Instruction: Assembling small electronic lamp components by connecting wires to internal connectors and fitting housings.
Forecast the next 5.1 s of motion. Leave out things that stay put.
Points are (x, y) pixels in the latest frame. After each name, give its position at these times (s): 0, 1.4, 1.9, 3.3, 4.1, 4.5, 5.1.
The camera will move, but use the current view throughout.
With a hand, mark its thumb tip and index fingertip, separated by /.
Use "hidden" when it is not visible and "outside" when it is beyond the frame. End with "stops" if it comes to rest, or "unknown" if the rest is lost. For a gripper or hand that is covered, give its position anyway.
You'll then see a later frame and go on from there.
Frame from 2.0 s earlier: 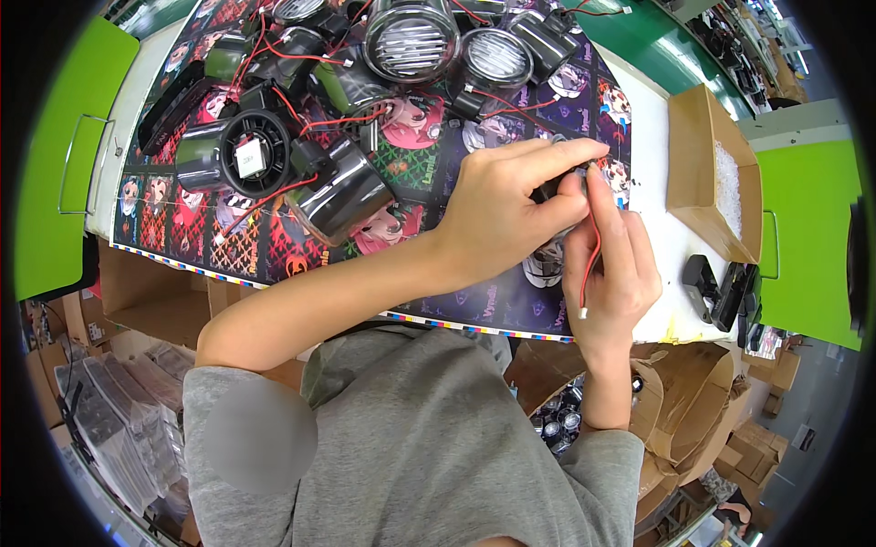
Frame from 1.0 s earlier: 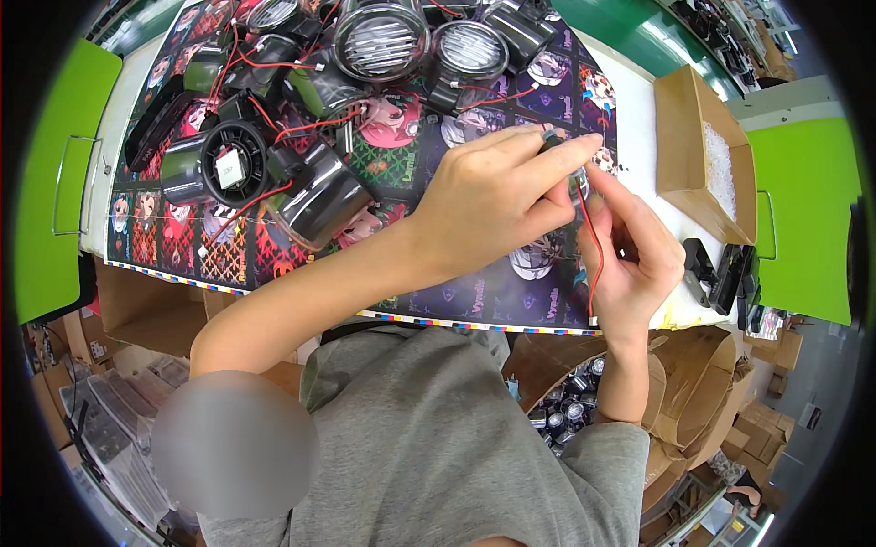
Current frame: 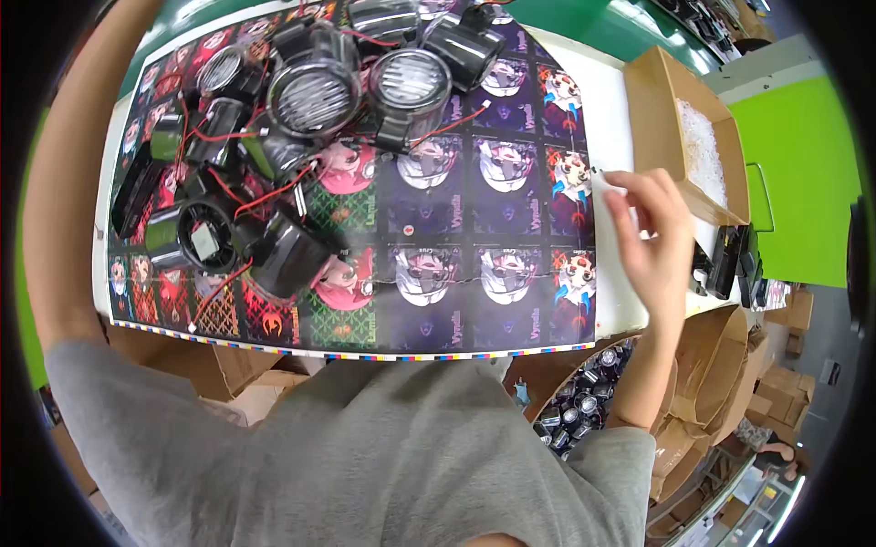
black lamp housing with red wires: (408, 90) (408, 90) (408, 90) hidden (480, 239) (493, 243) (496, 232)
thin dark metal tool: hidden (611, 141) (633, 150) (622, 99) (704, 101) (642, 151) (562, 194)
left hand: outside (501, 153)/(499, 143) (531, 156)/(530, 145) (539, 113)/(558, 76) (513, 233)/(521, 193) (505, 248)/(518, 179) (479, 241)/(492, 178)
right hand: (617, 193)/(616, 179) (567, 150)/(555, 147) (579, 149)/(564, 137) (565, 105)/(566, 51) (617, 103)/(649, 26) (625, 167)/(595, 123) (509, 213)/(502, 195)

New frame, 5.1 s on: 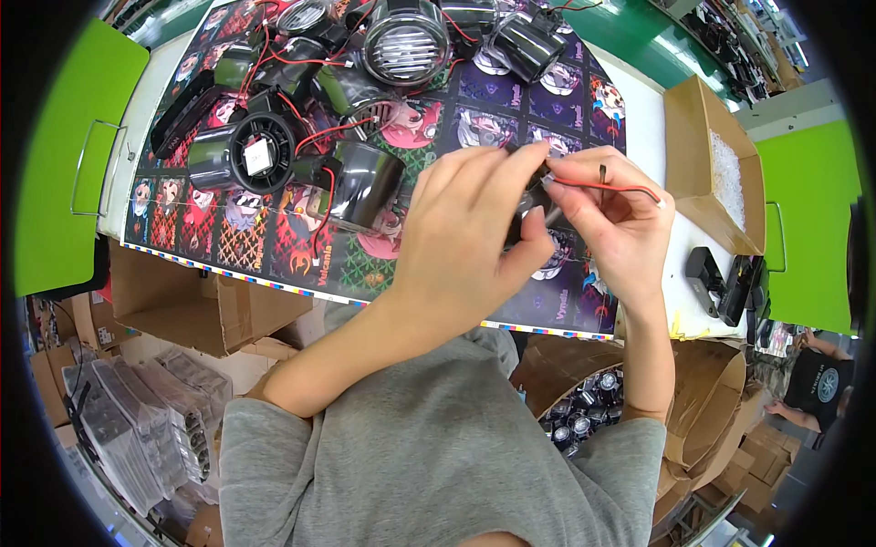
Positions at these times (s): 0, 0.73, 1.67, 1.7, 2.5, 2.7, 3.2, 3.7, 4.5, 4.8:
black lamp housing with red wires: (537, 208) (538, 221) (532, 200) (532, 200) (535, 213) (538, 215) (540, 218) (532, 227) (544, 203) (546, 208)
left hand: (522, 211)/(544, 151) (528, 191)/(546, 145) (526, 200)/(553, 158) (525, 200)/(553, 158) (522, 205)/(548, 160) (535, 210)/(553, 159) (527, 216)/(552, 160) (540, 225)/(562, 165) (546, 212)/(544, 165) (547, 213)/(553, 176)
right hand: (552, 190)/(549, 171) (581, 237)/(570, 170) (568, 235)/(565, 195) (570, 236)/(566, 200) (556, 232)/(557, 185) (556, 228)/(559, 184) (567, 239)/(558, 190) (578, 228)/(562, 196) stops

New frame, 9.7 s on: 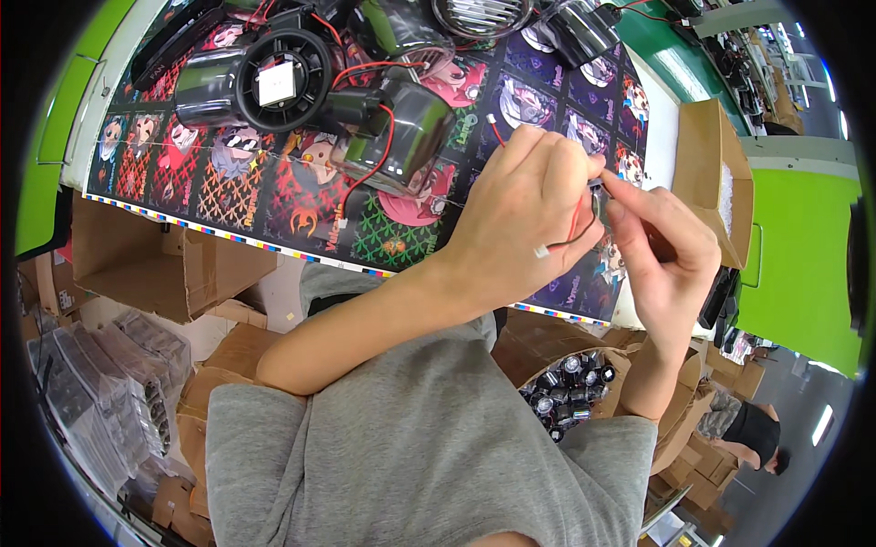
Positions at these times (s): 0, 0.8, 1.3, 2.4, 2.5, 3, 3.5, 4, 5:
black lamp housing with red wires: (595, 196) (509, 255) (510, 191) hidden hidden (558, 222) (556, 234) (608, 167) (600, 163)
left hand: (578, 213)/(588, 172) (528, 297)/(557, 281) (569, 248)/(571, 226) (629, 186)/(628, 173) (623, 179)/(623, 166) (599, 163)/(597, 147) (510, 155)/(536, 93) (594, 156)/(597, 115) (605, 157)/(622, 131)
right hand: (611, 218)/(610, 180) (570, 150)/(569, 133) (599, 127)/(597, 116) (658, 181)/(649, 152) (644, 183)/(642, 149) (637, 159)/(636, 148) (651, 128)/(663, 107) (692, 133)/(687, 120) (641, 204)/(647, 157)

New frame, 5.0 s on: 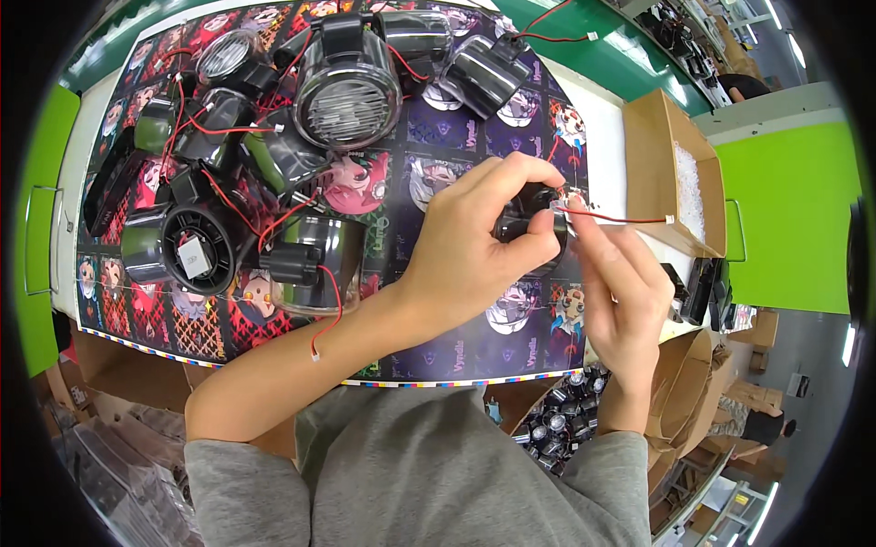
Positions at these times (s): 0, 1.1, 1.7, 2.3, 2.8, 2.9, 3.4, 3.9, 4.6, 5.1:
black lamp housing with red wires: (531, 223) (546, 230) (541, 218) (538, 215) (540, 215) (540, 217) (544, 224) (533, 236) (540, 281) hidden
left hand: (536, 214)/(550, 181) (538, 233)/(561, 190) (538, 225)/(557, 178) (546, 220)/(558, 177) (544, 213)/(558, 172) (544, 214)/(558, 173) (535, 223)/(558, 186) (532, 204)/(548, 181) (567, 264)/(567, 257) outside
right hand: (587, 251)/(581, 205) (575, 243)/(581, 216) (568, 245)/(571, 217) (565, 243)/(570, 202) (564, 232)/(575, 198) (566, 229)/(576, 200) (577, 227)/(580, 192) (571, 226)/(564, 195) (624, 206)/(601, 169) (487, 236)/(481, 213)

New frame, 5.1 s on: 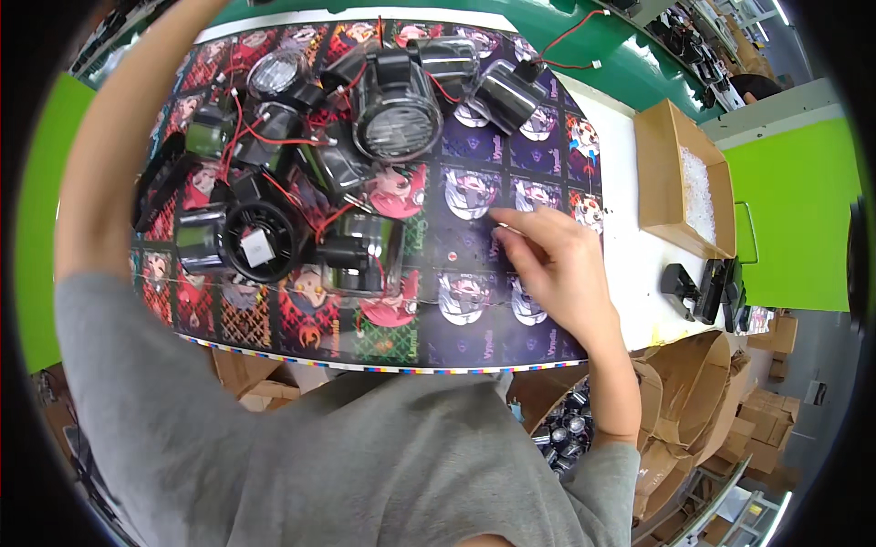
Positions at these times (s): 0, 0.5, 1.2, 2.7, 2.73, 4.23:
black lamp housing with red wires: (361, 254) (361, 254) (435, 273) (480, 251) (486, 246) (547, 238)
thin dark metal tool: hidden hidden (634, 220) (624, 159) (625, 153) (658, 154)
left hand: outside outside (534, 224)/(535, 211) (560, 209)/(558, 194) (554, 211)/(559, 189) (549, 211)/(570, 185)
right hand: (524, 235)/(521, 214) (478, 220)/(475, 206) (597, 231)/(596, 208) (592, 174)/(594, 167) (595, 166)/(596, 160) (656, 164)/(640, 149)

